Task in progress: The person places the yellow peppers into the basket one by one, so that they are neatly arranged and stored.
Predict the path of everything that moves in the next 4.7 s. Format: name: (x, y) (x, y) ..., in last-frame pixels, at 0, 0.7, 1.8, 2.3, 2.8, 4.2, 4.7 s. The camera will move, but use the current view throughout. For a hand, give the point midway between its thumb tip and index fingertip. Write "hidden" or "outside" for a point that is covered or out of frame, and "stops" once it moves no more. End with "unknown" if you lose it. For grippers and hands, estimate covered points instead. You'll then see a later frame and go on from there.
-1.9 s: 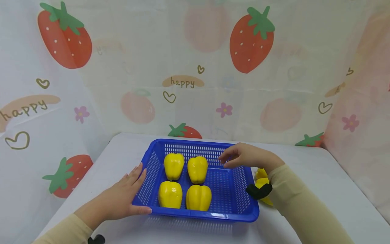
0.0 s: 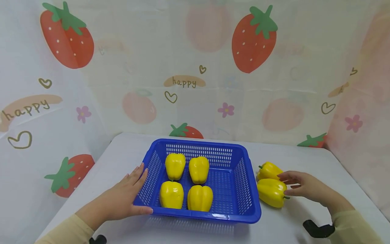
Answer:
right hand: (270, 181) (270, 185) (268, 189) (270, 187) (275, 184) (269, 182) (269, 182)

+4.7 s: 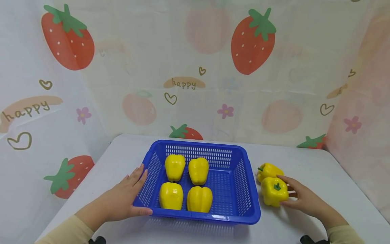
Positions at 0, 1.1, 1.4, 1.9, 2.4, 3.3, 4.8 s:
yellow bell pepper: (275, 192) (277, 172) (273, 161) (255, 153) (238, 155) (221, 162) (222, 175)
right hand: (269, 183) (273, 164) (268, 156) (252, 148) (236, 147) (219, 153) (216, 165)

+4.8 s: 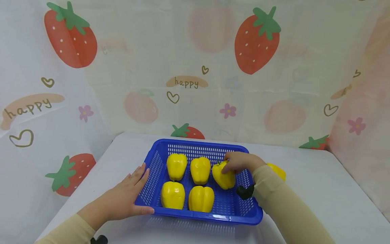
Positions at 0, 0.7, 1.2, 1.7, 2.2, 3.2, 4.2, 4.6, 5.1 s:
right hand: (218, 165) (222, 162) (223, 160) (226, 161) (224, 160) (236, 151) (261, 159) (263, 164) (263, 168)

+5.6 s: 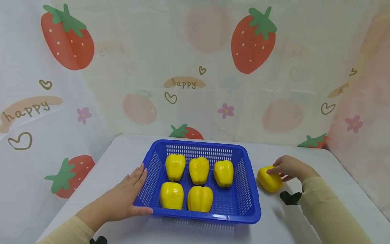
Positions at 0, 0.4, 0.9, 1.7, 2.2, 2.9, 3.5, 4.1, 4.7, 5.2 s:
yellow bell pepper: (270, 179) (269, 180) (269, 180) (270, 181) (271, 179) (273, 170) (269, 163) (252, 165) (233, 173) (226, 182)
right hand: (262, 169) (261, 170) (259, 171) (261, 172) (262, 170) (264, 163) (261, 155) (246, 157) (226, 165) (219, 173)

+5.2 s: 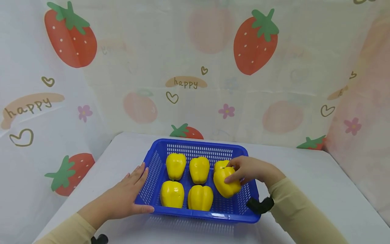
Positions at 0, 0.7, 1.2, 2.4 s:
yellow bell pepper: (227, 182) (228, 194) (227, 202) (228, 201)
right hand: (220, 172) (219, 183) (220, 190) (226, 181)

